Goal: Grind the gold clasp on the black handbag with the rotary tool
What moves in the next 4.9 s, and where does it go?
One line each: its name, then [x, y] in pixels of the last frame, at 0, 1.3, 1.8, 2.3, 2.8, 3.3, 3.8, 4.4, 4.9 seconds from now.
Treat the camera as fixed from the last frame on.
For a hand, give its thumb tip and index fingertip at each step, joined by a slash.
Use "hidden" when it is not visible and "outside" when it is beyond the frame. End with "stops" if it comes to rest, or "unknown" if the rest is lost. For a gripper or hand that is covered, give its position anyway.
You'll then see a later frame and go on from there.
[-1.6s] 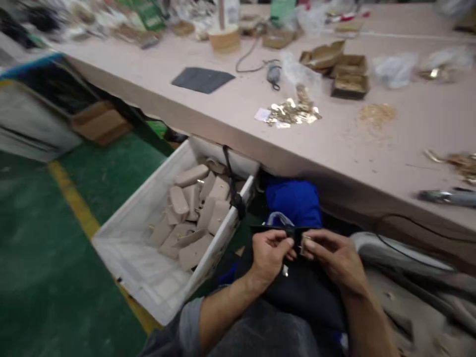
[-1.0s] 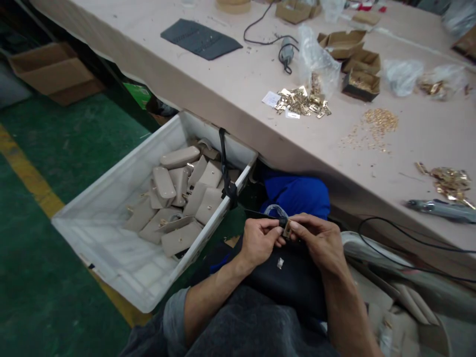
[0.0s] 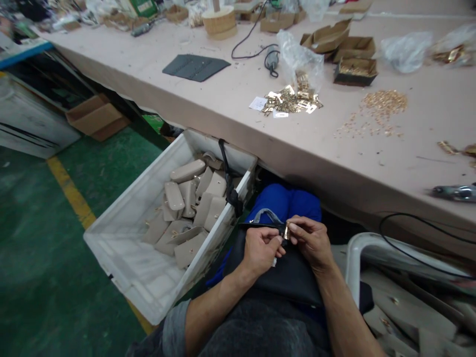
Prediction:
black handbag: [281, 270] [335, 351] [335, 332] [323, 298] [315, 272] [320, 277] [325, 285] [326, 285] [319, 281]
gold clasp: [286, 232] [368, 278] [359, 266] [336, 238] [325, 223] [322, 216] [327, 225] [336, 211] [332, 212]
left hand: [285, 237]/[287, 241] [368, 288]/[358, 289] [351, 264]/[342, 257] [340, 243]/[341, 242] [332, 220]/[328, 225] [328, 219]/[319, 218] [325, 229]/[332, 213] [331, 215]/[330, 227] [329, 218]/[323, 227]
right hand: [292, 228]/[289, 224] [381, 271]/[369, 261] [370, 262]/[364, 254] [339, 228]/[336, 229] [325, 212]/[321, 214] [330, 225]/[328, 216] [335, 223]/[329, 216] [345, 214]/[338, 210] [337, 200]/[336, 220]

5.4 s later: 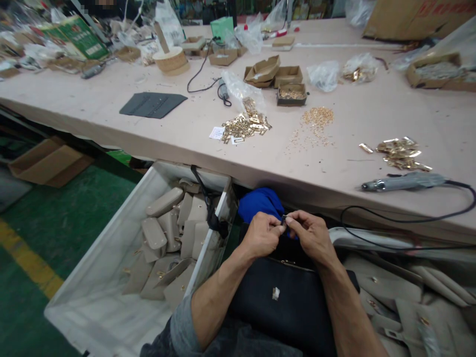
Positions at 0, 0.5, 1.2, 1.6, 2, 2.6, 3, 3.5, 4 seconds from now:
left hand: [285, 228]/[280, 238] [283, 228]/[280, 235] [289, 230]/[288, 220] [290, 230]/[290, 238] [288, 227]/[287, 240] [284, 223]/[285, 237] [283, 226]/[285, 240] [283, 227]/[285, 242] [284, 232]/[290, 241]
right hand: [287, 218]/[285, 223] [287, 217]/[286, 222] [291, 216]/[290, 223] [285, 218]/[286, 226] [284, 216]/[286, 228] [282, 214]/[285, 225] [285, 213]/[288, 229] [285, 215]/[288, 230] [288, 215]/[291, 232]

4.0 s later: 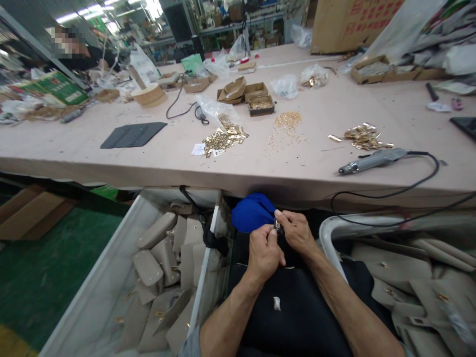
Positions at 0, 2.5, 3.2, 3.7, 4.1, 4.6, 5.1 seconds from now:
black handbag: [284, 305] [235, 257] [280, 307] stops
gold clasp: [277, 225] hidden [272, 219] [266, 222] stops
left hand: [276, 230]/[284, 238] [259, 213]/[265, 229] [267, 223]/[270, 219] [265, 228]/[271, 219] [265, 230]/[272, 220] stops
right hand: [276, 212]/[284, 230] [274, 172]/[277, 166] [271, 215]/[274, 207] [267, 217]/[270, 215] stops

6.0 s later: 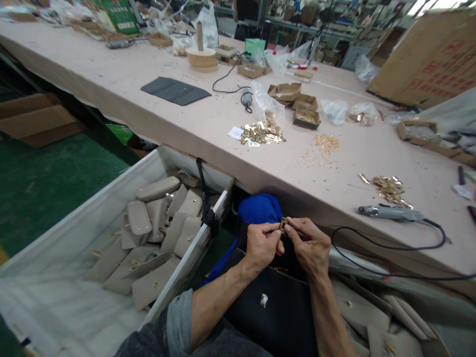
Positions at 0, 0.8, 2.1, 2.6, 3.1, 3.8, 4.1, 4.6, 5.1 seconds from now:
black handbag: [274, 299] [290, 277] [292, 274] [292, 271] [301, 259] [305, 250] stops
grey corded rotary tool: [391, 213] [391, 213] hidden [397, 199] [366, 175] [358, 170] stops
left hand: [282, 230]/[286, 224] [291, 226]/[290, 233] [288, 226]/[288, 235] [288, 223]/[287, 238] [288, 222]/[286, 237] [294, 223]/[289, 236] stops

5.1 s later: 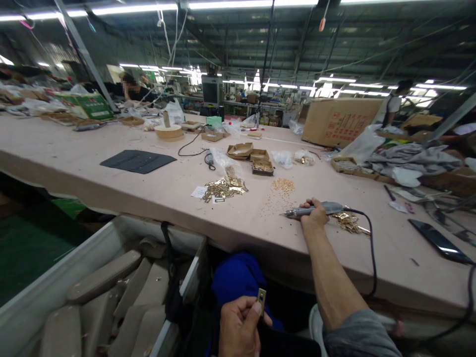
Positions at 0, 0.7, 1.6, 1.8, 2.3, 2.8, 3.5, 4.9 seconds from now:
black handbag: [286, 344] [288, 354] outside outside outside outside outside outside
gold clasp: [262, 297] [261, 298] [260, 300] [260, 300] [260, 303] [260, 307] [263, 308] [261, 296]
grey corded rotary tool: [315, 210] [316, 212] [333, 295] [326, 300] [312, 306] [299, 290] [377, 330] [309, 212]
left hand: [263, 298]/[266, 317] [262, 299]/[266, 320] [260, 304]/[268, 320] [261, 304]/[268, 323] [260, 305]/[268, 324] [261, 313]/[269, 333] [263, 311]/[268, 333] [267, 302]/[264, 312]
right hand: [311, 199]/[317, 204] [315, 196]/[317, 205] [310, 272]/[314, 277] [299, 276]/[303, 280] [279, 282]/[284, 286] [263, 279]/[272, 283] [349, 343]/[341, 315] [308, 201]/[313, 206]

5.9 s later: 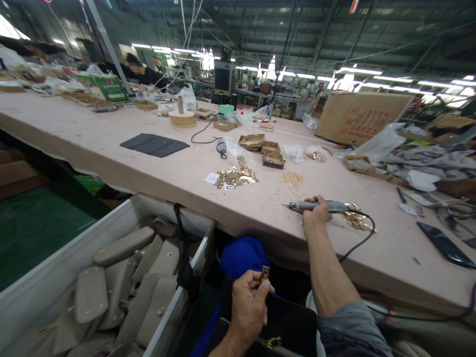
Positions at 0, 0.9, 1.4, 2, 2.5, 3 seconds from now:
black handbag: [281, 330] [281, 329] [280, 330] [281, 329] outside outside
grey corded rotary tool: [318, 206] [318, 207] [318, 208] [320, 207] [344, 252] [329, 282]
right hand: [317, 197]/[322, 201] [320, 196]/[324, 202] [320, 197]/[324, 203] [322, 197]/[325, 203] [339, 230]/[344, 237] [310, 259]/[318, 262]

